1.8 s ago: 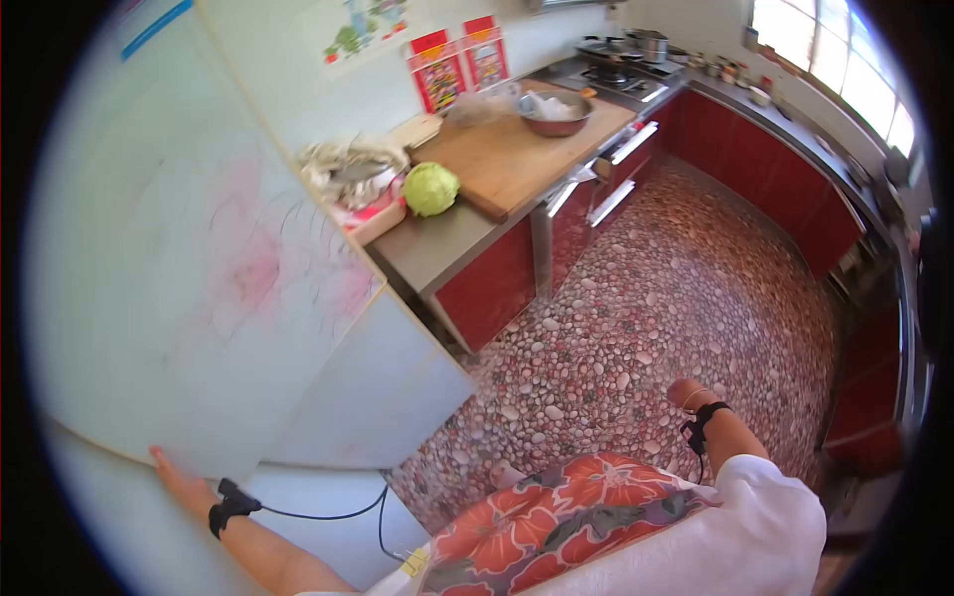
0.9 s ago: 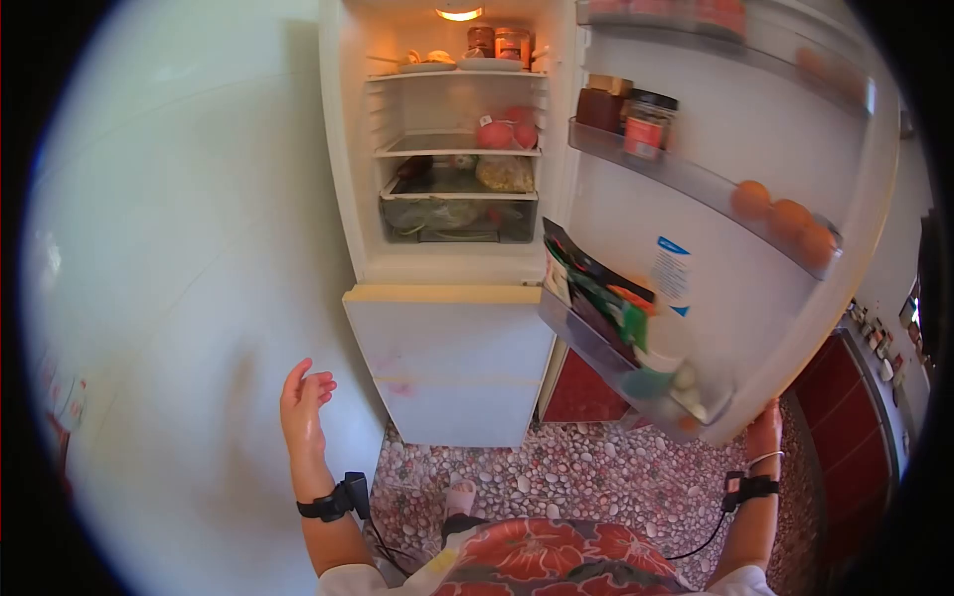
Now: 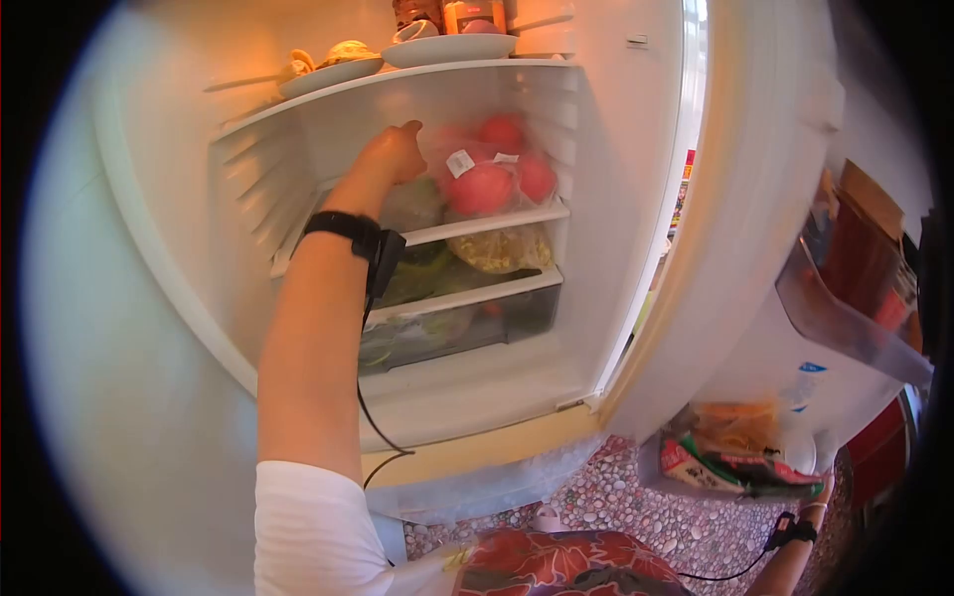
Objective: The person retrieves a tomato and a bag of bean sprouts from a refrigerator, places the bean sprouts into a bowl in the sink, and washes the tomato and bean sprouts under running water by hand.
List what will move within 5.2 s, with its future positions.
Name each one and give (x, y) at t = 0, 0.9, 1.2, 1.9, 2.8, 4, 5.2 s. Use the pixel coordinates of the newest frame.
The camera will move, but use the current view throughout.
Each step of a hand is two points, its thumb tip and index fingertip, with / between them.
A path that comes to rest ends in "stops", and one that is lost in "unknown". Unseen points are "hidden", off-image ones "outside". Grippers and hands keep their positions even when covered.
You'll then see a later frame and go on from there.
white upper refrigerator door: (797, 298) (801, 282) (798, 285) (802, 278) (805, 276) (809, 307) (808, 320)
red tomato: hidden hidden hidden hidden (480, 164) (457, 170) (449, 166)
left hand: (422, 156)/(415, 140) (392, 107)/(397, 102) (426, 116)/(428, 123) (448, 110)/(463, 113) (488, 184)/(495, 170) (455, 185)/(458, 151) (441, 109)/(444, 99)
right hand: (827, 464)/(824, 453) (814, 462)/(810, 459) (812, 468)/(807, 466) (811, 472)/(806, 470) (812, 473)/(807, 473) (810, 497)/(810, 494) (707, 565)/(701, 565)

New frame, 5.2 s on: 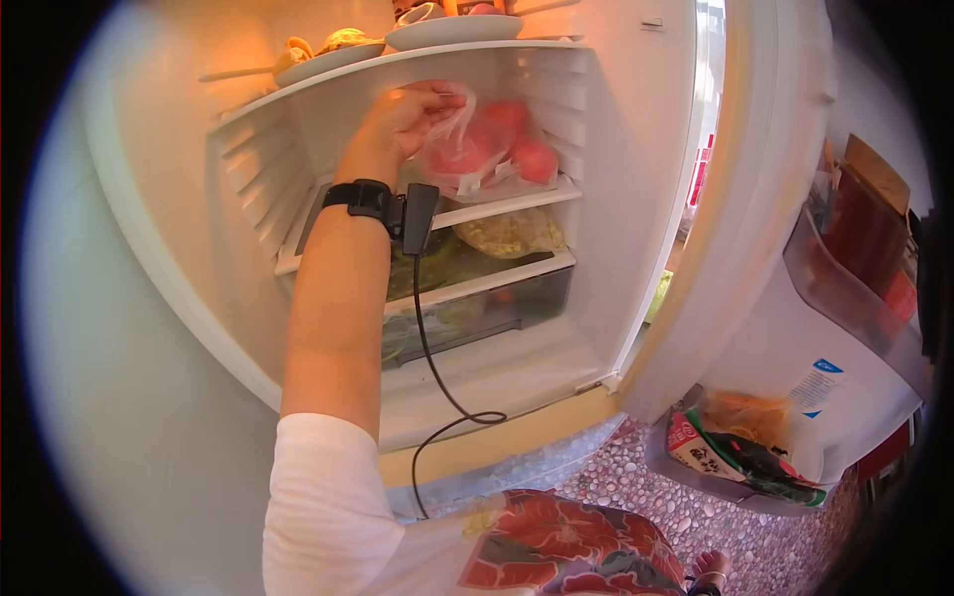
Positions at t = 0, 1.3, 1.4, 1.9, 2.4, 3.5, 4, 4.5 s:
red tomato: (458, 152) (383, 141) (365, 165) (611, 514) (670, 549) (760, 571) (788, 560) hidden
clear plastic bag of bean sprouts: (510, 232) (510, 232) (510, 232) (510, 232) (517, 232) (483, 366) (522, 539) (707, 559)
left hand: (447, 94)/(450, 84) (367, 112)/(371, 110) (333, 145)/(356, 139) (615, 515)/(608, 478) (540, 290)/(530, 237) (461, 345)/(506, 346) (539, 510)/(541, 503) (728, 539)/(735, 534)
right hand: (717, 549)/(711, 549) (676, 586)/(679, 581) (676, 589)/(676, 586) (669, 511)/(635, 507) (696, 533)/(680, 525) (780, 567)/(772, 556) (805, 556)/(794, 547) unknown

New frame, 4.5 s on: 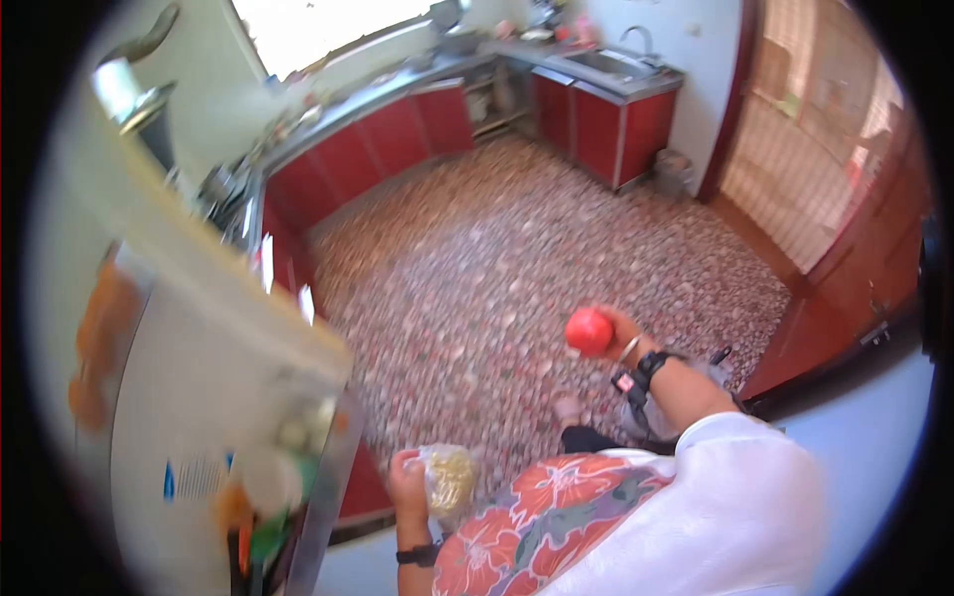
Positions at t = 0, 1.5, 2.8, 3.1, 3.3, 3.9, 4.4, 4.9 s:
red tomato: (589, 331) (672, 123) (632, 75) stops
clear plastic bag of bean sprouts: (447, 480) hidden (561, 33) (568, 29) (579, 25) (596, 29) (583, 36) (560, 22)
left hand: (420, 466)/(417, 454) (599, 80)/(597, 83) (555, 26)/(556, 26) (562, 22)/(565, 23) (574, 18)/(577, 19) (598, 27)/(603, 27) (592, 32)/(596, 33) (561, 14)/(564, 13)
right hand: (600, 303)/(584, 311) (682, 110)/(675, 116) (634, 64)/(633, 72) (621, 61)/(624, 70) (625, 68)/(632, 77) (618, 45)/(623, 49) (595, 47)/(595, 47) (571, 31)/(571, 31)

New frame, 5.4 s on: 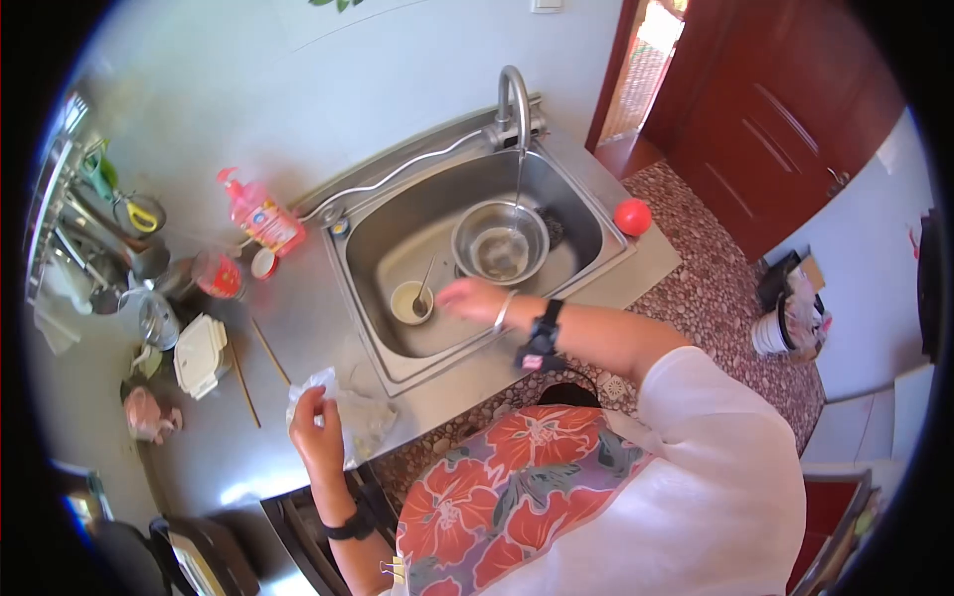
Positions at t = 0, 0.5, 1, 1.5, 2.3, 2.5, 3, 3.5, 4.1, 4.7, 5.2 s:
clear plastic bag of bean sprouts: (352, 416) (339, 377) (335, 369) (284, 430) (295, 440) (290, 463) (284, 477) (258, 469) (268, 442) (276, 434) (276, 429)
left hand: (328, 403)/(321, 390) (298, 378)/(284, 365) (313, 405)/(292, 388) (338, 459)/(329, 435) (254, 464)/(253, 453) (247, 467)/(256, 452) (248, 476)/(260, 458) (215, 467)/(224, 450) (209, 434)/(221, 415) (213, 433)/(225, 421) (218, 431)/(231, 418)
right hand: (449, 310)/(439, 304) (552, 118)/(547, 100) (548, 130)/(540, 121) (386, 363)/(338, 334) (322, 385)/(300, 380) (274, 452)/(266, 460) (318, 446)/(311, 442) (304, 437)/(298, 438) (302, 416)/(284, 412) (297, 410)/(277, 406) (295, 400)/(275, 395)

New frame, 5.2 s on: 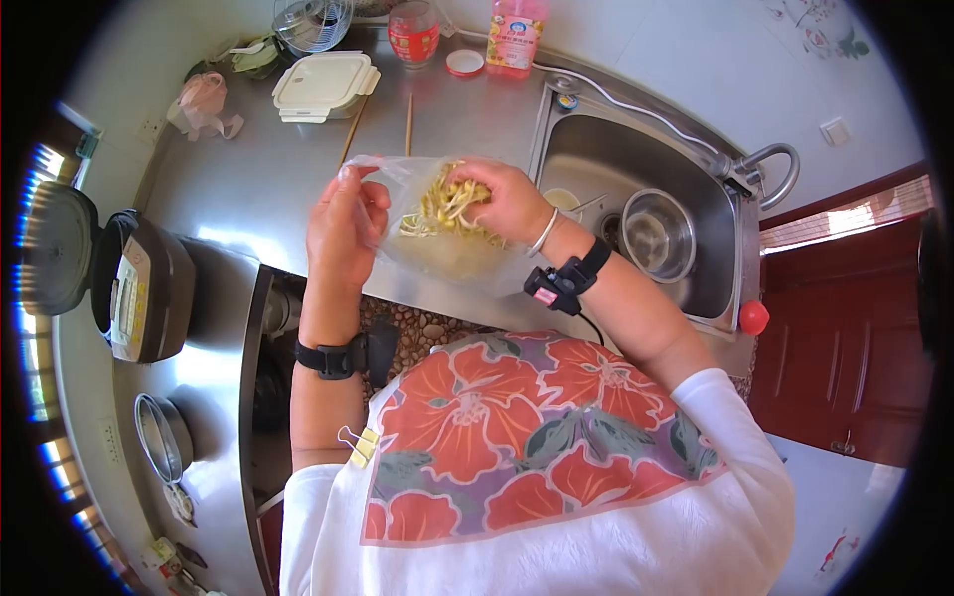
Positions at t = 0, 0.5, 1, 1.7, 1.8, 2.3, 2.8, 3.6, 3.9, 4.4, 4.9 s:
red tomato: (753, 316) (753, 316) (753, 316) (753, 316) (753, 316) (753, 316) (753, 316) (753, 316) (753, 316) (758, 314) (771, 295)
clear plastic bag of bean sprouts: (440, 226) (458, 235) (474, 230) (457, 230) (457, 231) (456, 232) (460, 229) (464, 153) (425, 69) (471, 84) (471, 84)
handful of bean sprouts: (455, 200) (479, 204) (508, 178) (720, 194) (709, 209) (657, 244) stops
left hand: (348, 168)/(376, 168) (365, 171)/(392, 174) (382, 163)/(407, 161) (352, 172)/(373, 165) (352, 172)/(374, 164) (367, 166)/(388, 157) (372, 167)/(398, 158) outside outside (659, 237)/(651, 226) (765, 279)/(756, 284)
right hand: (469, 211)/(452, 188) (491, 212)/(474, 185) (552, 183)/(541, 156) (756, 209)/(764, 201) (742, 215)/(748, 209) (723, 217)/(725, 211) (571, 172)/(566, 147) (623, 204)/(620, 192) (676, 286)/(675, 279) (751, 323)/(767, 307) (775, 309)/(780, 281)

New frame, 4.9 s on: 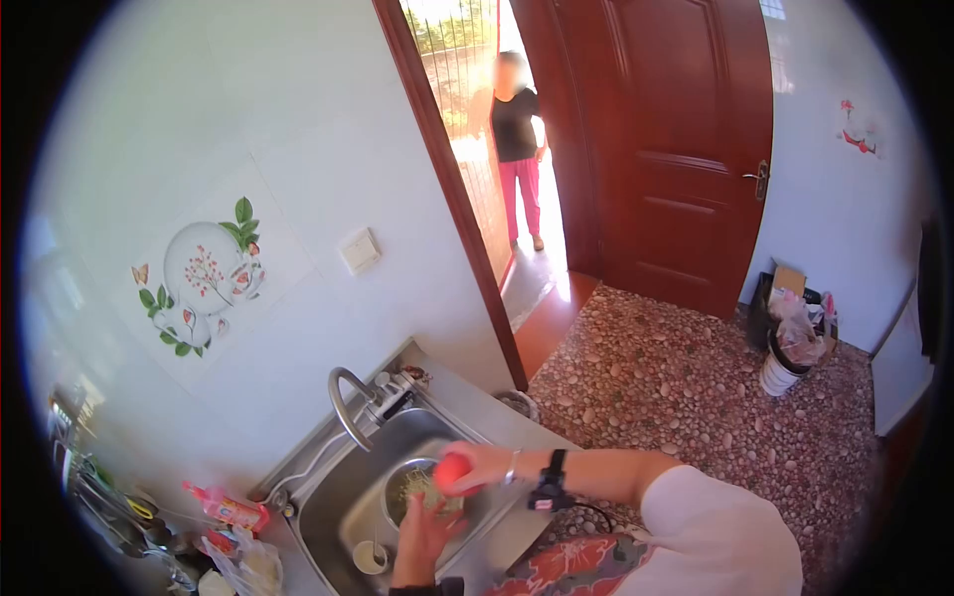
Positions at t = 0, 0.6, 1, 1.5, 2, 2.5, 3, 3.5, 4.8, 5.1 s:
red tomato: (453, 472) (355, 512) (388, 471) (396, 464) (391, 464) (385, 472) (389, 477) stops
left hand: (413, 497)/(433, 490) (322, 501)/(344, 495) (363, 464)/(384, 458) (379, 448)/(380, 449) (374, 452)/(384, 447) (369, 457)/(385, 451) (375, 461)/(384, 456) (387, 456)/(381, 452) (374, 453)/(385, 449) (373, 457)/(389, 453)
right hand: (455, 488)/(443, 454) (411, 427)/(417, 431) (401, 388)/(406, 389) (380, 440)/(380, 457) (368, 442)/(377, 453) (371, 469)/(371, 458) (376, 472)/(377, 464) (378, 451)/(381, 465) (373, 450)/(380, 450) (378, 465)/(376, 455)

